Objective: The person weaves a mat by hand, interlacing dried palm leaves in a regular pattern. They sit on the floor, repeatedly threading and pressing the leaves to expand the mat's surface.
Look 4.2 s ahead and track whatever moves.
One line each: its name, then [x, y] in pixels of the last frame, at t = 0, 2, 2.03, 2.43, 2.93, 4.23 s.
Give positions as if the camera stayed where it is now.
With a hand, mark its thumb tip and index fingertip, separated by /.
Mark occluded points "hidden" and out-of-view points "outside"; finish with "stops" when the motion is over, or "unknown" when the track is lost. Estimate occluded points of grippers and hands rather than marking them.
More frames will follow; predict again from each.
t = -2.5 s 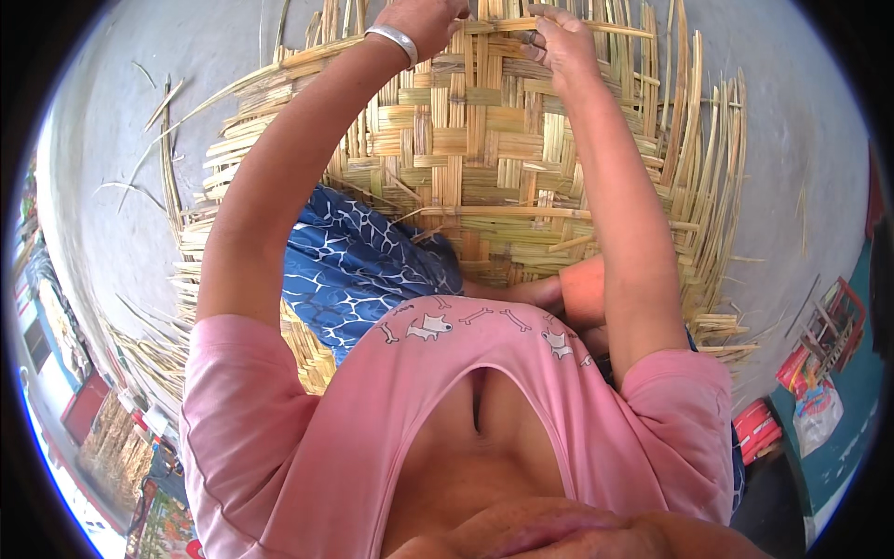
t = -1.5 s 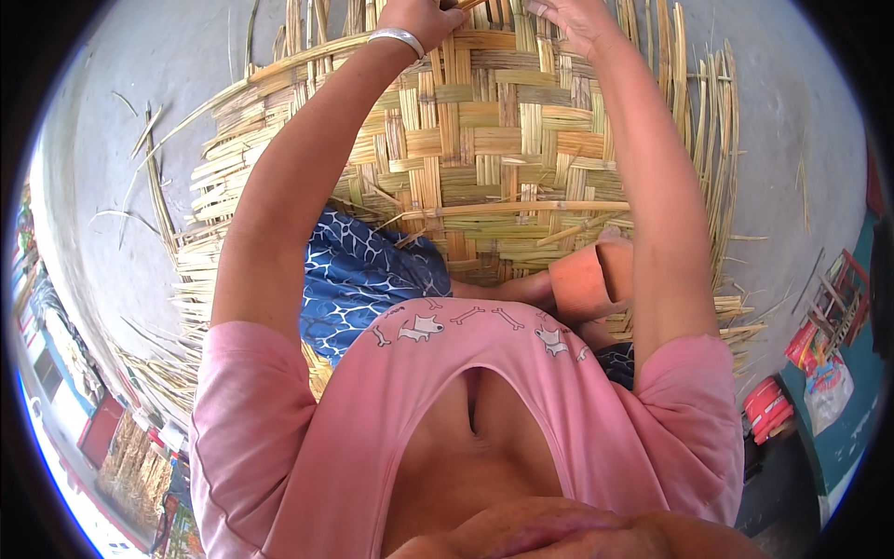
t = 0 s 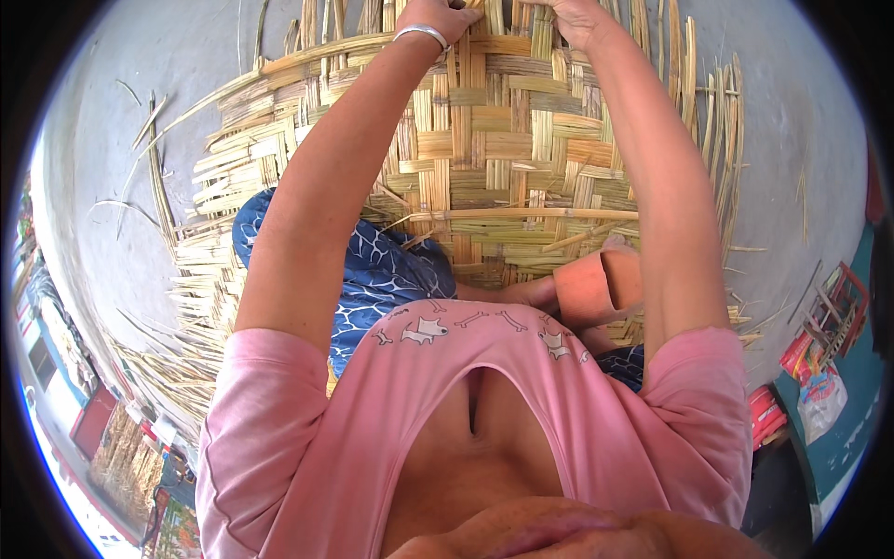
long dried palm leaf strip: [366, 42] [434, 9] [436, 10] [416, 18] [371, 44] [378, 34]
left hand: [476, 15]/[454, 13] [473, 12]/outside [475, 12]/outside [480, 10]/[477, 4] [466, 16]/[457, 8] [502, 64]/[486, 26]
right hand: outside [562, 6]/outside [563, 8]/[563, 2] [564, 2]/outside [576, 17]/[578, 8] [572, 31]/[576, 24]

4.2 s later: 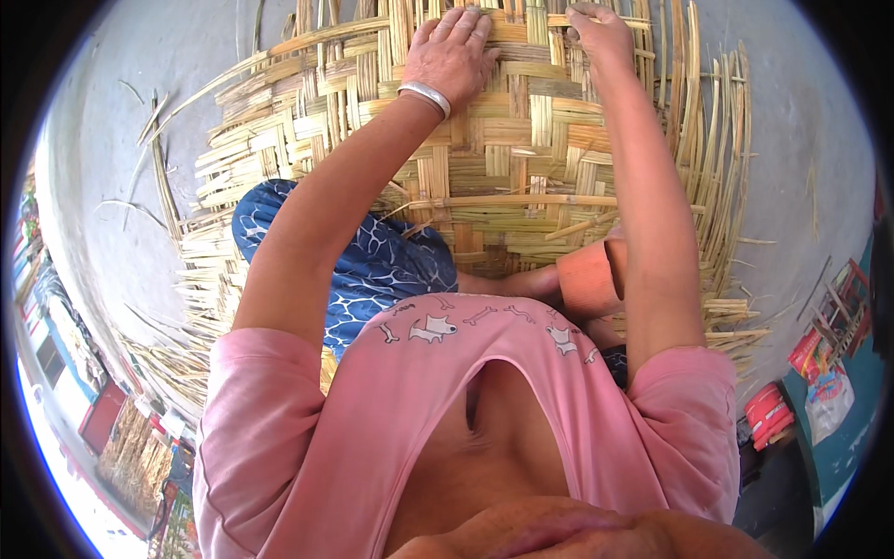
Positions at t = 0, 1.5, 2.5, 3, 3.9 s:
long dried palm leaf strip: [374, 25] [377, 24] [374, 25] [285, 52] [324, 32]
left hand: [500, 51]/[483, 14] [513, 32]/[493, 10] [504, 32]/[492, 12] [384, 10]/[366, 12] [389, 9]/[368, 18]
right hand: [572, 17]/[575, 10] [572, 16]/[571, 14] [556, 13]/[568, 9] stops

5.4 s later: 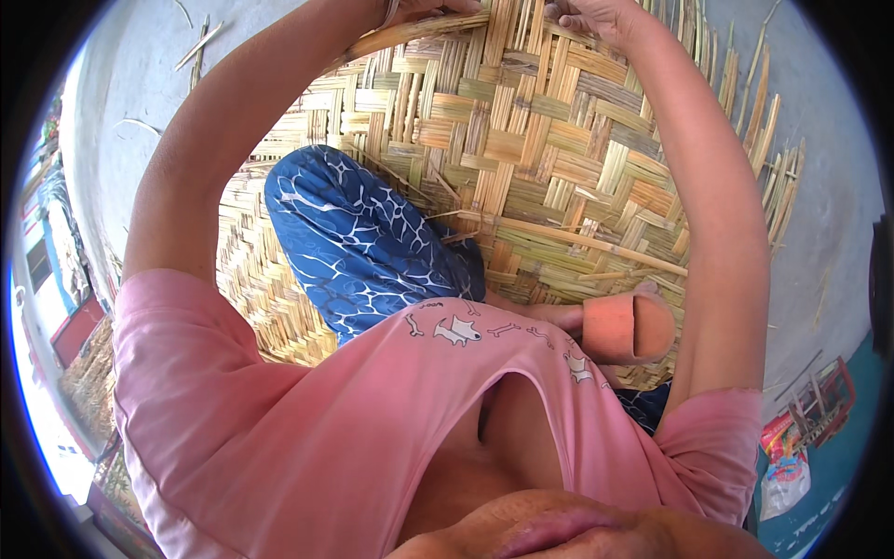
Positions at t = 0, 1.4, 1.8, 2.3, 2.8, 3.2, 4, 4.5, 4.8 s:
long dried palm leaf strip: [398, 34] [427, 6] outside outside outside [424, 2] [435, 2] [466, 5] [463, 12]
left hand: [480, 16]/[468, 24] [485, 4]/outside outside outside [485, 3]/outside [476, 4]/outside [529, 45]/outside [560, 65]/[553, 22] [557, 70]/[553, 30]
right hand: outside [552, 16]/[547, 8] [554, 16]/[555, 19] [548, 16]/[541, 12] [547, 16]/[542, 12] [551, 19]/[546, 15] [694, 108]/[682, 108] [690, 77]/[685, 79] [679, 73]/[676, 77]

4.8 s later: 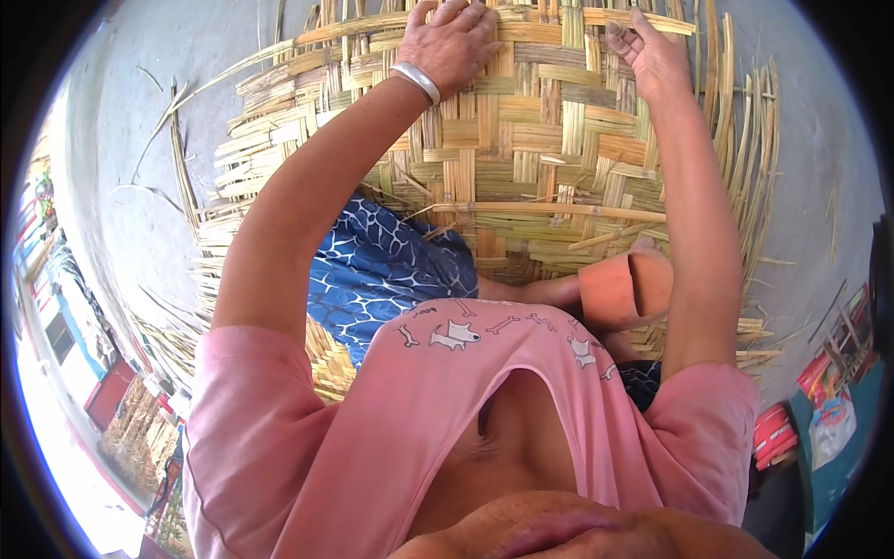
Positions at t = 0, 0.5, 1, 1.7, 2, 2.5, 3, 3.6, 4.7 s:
long dried palm leaf strip: [391, 20] [405, 21] [411, 20] [490, 6] [490, 6] [490, 6] [490, 6] [490, 6] [333, 30]
left hand: [500, 49]/[488, 13] [526, 53]/[513, 11] [534, 55]/[520, 15] [605, 36]/[599, 25] [605, 20]/[585, 14] [599, 4]/[584, 4] [604, 28]/[590, 18] [606, 65]/[593, 39] [317, 19]/[336, 20]
right hand: [626, 22]/[625, 27] [635, 17]/[632, 24] [645, 29]/[641, 32] [667, 42]/[652, 39] outside/[669, 3] outside outside [623, 11]/[641, 1] [411, 16]/outside

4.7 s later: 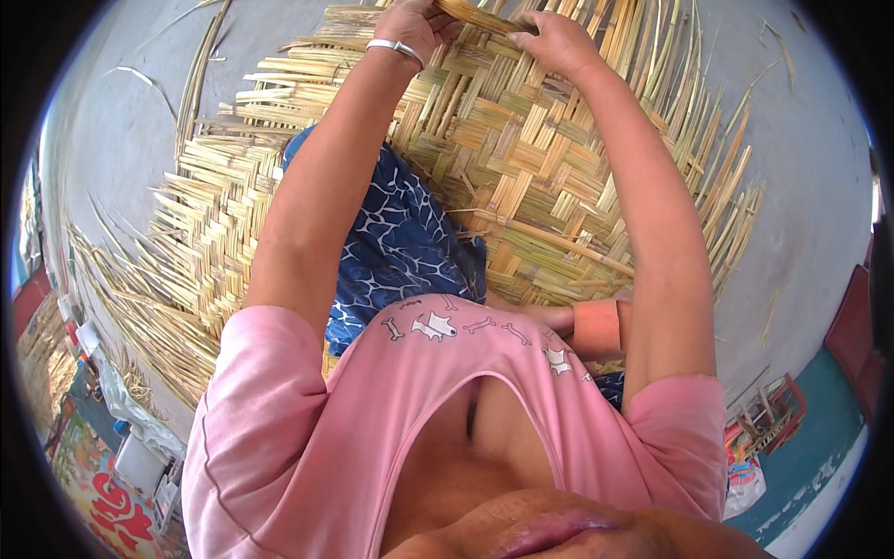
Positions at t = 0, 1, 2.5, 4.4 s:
long dried palm leaf strip: [461, 11] [499, 17] [482, 13] [461, 21]
left hand: outside/[442, 1] [486, 3]/[482, 0] [495, 12]/[488, 15] [521, 85]/[509, 56]
right hand: [514, 35]/[518, 20] [516, 32]/[525, 31] [526, 28]/[538, 24] [552, 108]/[557, 81]

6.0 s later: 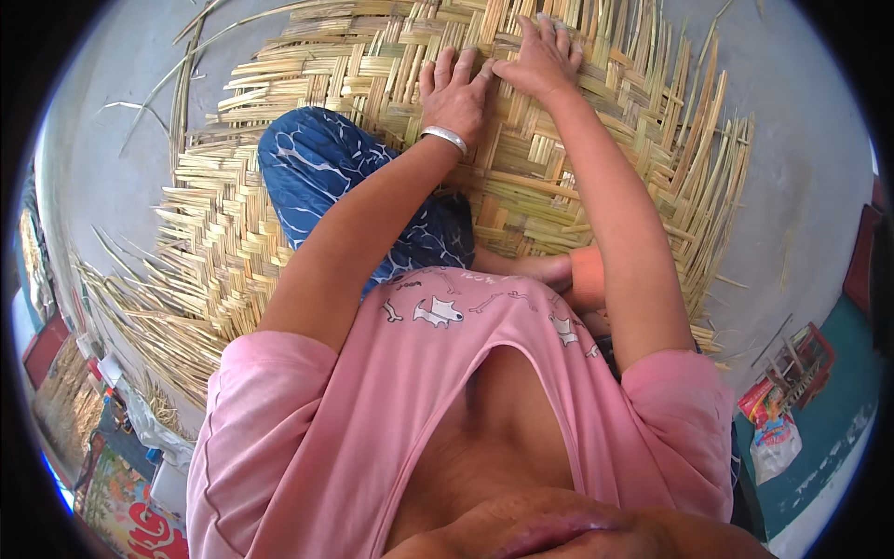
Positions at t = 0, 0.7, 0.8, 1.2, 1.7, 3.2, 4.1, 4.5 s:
right hand: [499, 62]/[524, 14] outside outside outside outside/[511, 1] [509, 24]/[512, 13] [503, 20]/[508, 12] [516, 2]/outside

